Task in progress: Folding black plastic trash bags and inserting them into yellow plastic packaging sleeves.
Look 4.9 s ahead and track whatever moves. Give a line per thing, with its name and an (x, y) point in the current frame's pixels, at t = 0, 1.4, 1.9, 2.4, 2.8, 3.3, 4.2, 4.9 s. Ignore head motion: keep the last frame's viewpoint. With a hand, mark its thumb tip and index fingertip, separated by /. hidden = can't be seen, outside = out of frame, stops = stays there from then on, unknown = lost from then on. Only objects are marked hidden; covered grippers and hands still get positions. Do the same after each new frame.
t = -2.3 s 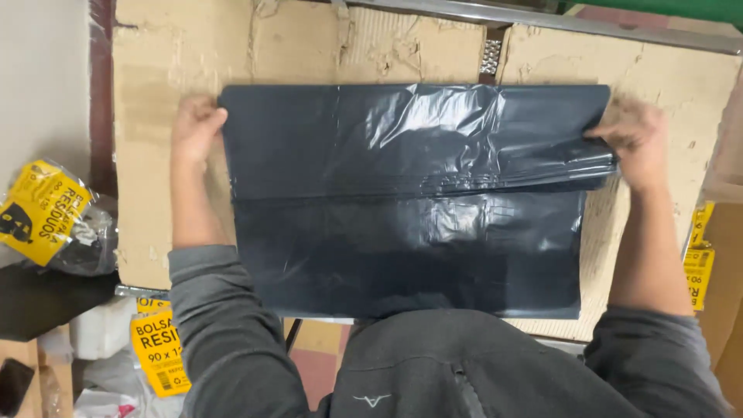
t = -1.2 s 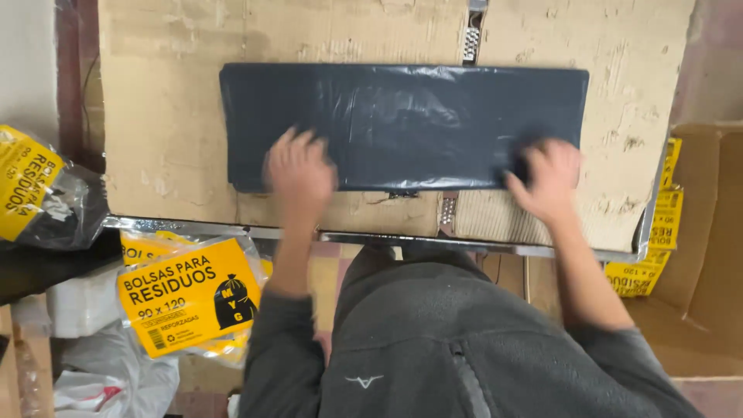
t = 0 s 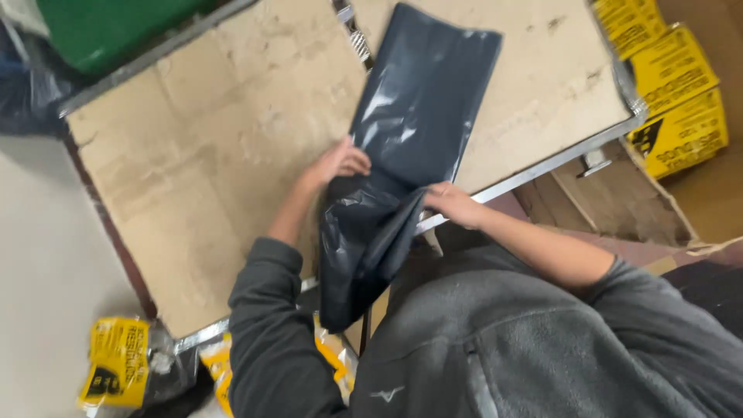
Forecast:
black plastic trash bags: (406, 157) hidden hidden hidden (423, 180) (363, 178) (400, 227) hidden
yellow packaging sleeve: (331, 354) (257, 349) (262, 346) (129, 330) (233, 126) (237, 124) (351, 157) (536, 173)
left hand: (352, 142)/(367, 163) (301, 321)/(293, 325) (280, 338)/(280, 334) (172, 294)/(172, 304) (291, 154)/(286, 149) (277, 202)/(270, 198) (357, 262)/(357, 244) unknown

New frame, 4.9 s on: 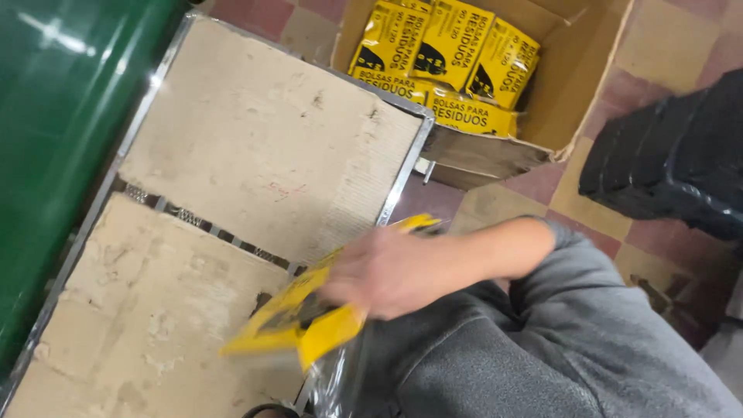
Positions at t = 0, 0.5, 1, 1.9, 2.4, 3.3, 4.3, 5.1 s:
yellow packaging sleeve: (313, 311) (520, 73) (452, 106) (452, 106) (452, 106) hidden hidden hidden
black plastic trash bags: hidden hidden hidden hidden outside outside (212, 324) (198, 312)
right hand: (352, 313)/(341, 289) (505, 66)/(506, 54) (401, 144)/(399, 138) (239, 258)/(239, 254) (276, 245)/(277, 244) (310, 179)/(320, 187) (328, 187)/(315, 169) (198, 282)/(163, 267)

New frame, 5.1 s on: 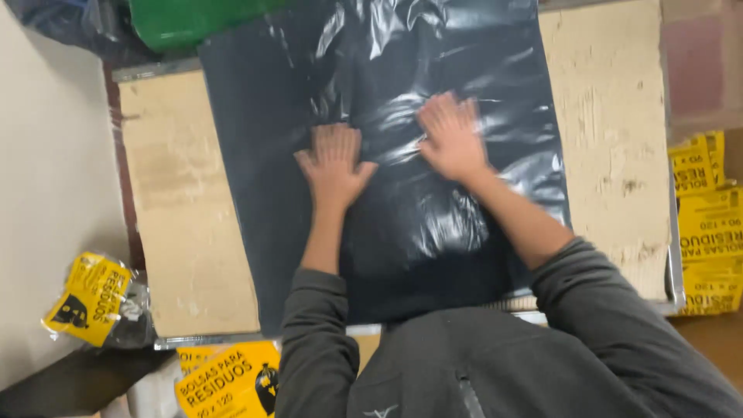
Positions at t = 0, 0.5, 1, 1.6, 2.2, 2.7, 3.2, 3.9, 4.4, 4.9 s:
black plastic trash bags: (389, 163) (381, 132) (393, 162) (391, 169) (384, 198) (407, 209) (423, 203) (443, 223) (451, 204) (498, 173)
left hand: (371, 168)/(351, 132) (324, 64)/(329, 63) (203, 121)/(228, 120) (210, 164)/(203, 154) (364, 234)/(347, 201) (388, 201)/(370, 167) (335, 285)/(336, 275) (412, 239)/(406, 247) (394, 174)/(409, 214) (418, 168)/(406, 175)
right hand: (419, 150)/(422, 111) (494, 4)/outside (556, 85)/(544, 75) (595, 92)/(595, 85) (410, 237)/(413, 201) (413, 192)/(425, 150) (381, 294)/(371, 256) (387, 310)/(373, 284) (477, 261)/(462, 264) (489, 241)/(485, 243)

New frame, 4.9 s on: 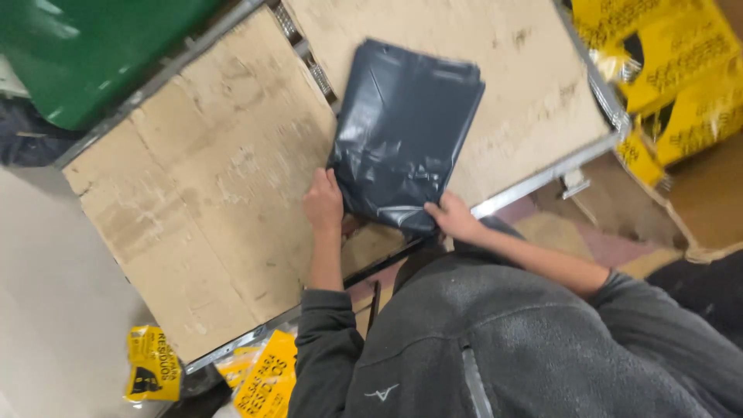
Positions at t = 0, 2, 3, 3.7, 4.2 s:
black plastic trash bags: (406, 137) hidden (373, 181) (313, 263) (341, 253)
yellow packaging sleeve: (267, 377) (253, 405) (227, 192) (222, 197) (246, 195)
left hand: (331, 168)/(326, 178) (239, 414)/(241, 410) (280, 243)/(260, 236) (249, 268)/(245, 272) (293, 279)/(292, 281)

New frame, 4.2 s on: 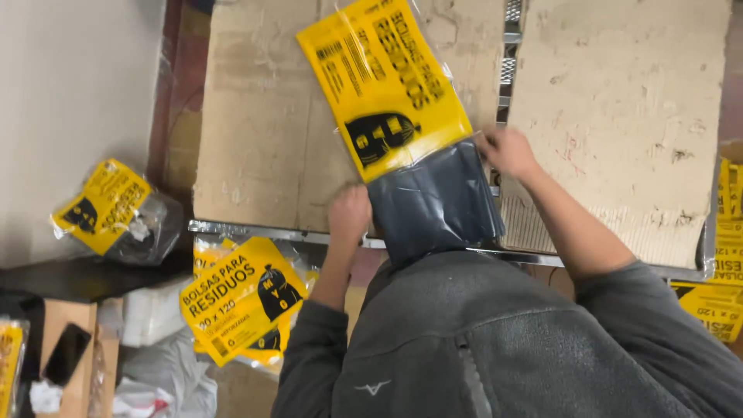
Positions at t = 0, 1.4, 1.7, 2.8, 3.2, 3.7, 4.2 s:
yellow packaging sleeve: (385, 91) outside (742, 243) stops
black plastic trash bags: hidden outside outside (455, 81) (472, 98) (474, 122) (449, 101)
left hand: (363, 196)/(361, 197) outside (410, 18)/outside (301, 180)/(280, 186) (291, 187)/(288, 199) (444, 212)/(434, 176) (393, 74)/(370, 40)
right hand: (476, 138)/(484, 144) outside (628, 148)/(681, 113) (610, 159)/(613, 159) (643, 193)/(662, 176) (457, 235)/(456, 199) (498, 75)/(511, 41)

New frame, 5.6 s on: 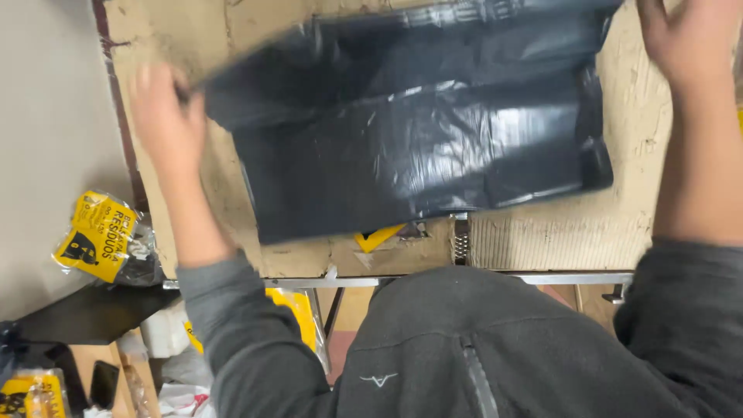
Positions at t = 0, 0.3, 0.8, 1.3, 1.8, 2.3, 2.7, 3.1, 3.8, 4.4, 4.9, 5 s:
yellow packaging sleeve: (378, 238) (378, 238) (378, 238) (378, 238) (378, 238) (378, 238) (378, 238) (378, 238) (282, 123) (266, 106) stops
black plastic trash bags: (418, 128) (410, 135) (409, 147) (412, 146) (450, 182) (516, 148) (512, 131) (555, 153) (559, 168) (442, 203) (415, 163) (371, 213)
left hand: (204, 103)/(187, 95) (261, 228)/(259, 218) (346, 191)/(301, 167) (328, 164)/(280, 135) (362, 267)/(358, 263) (409, 153)/(410, 161) (432, 124)/(415, 117) (555, 126)/(551, 102) (332, 188)/(320, 175) (322, 174)/(316, 172) (299, 204)/(285, 199) (280, 204)/(268, 195)

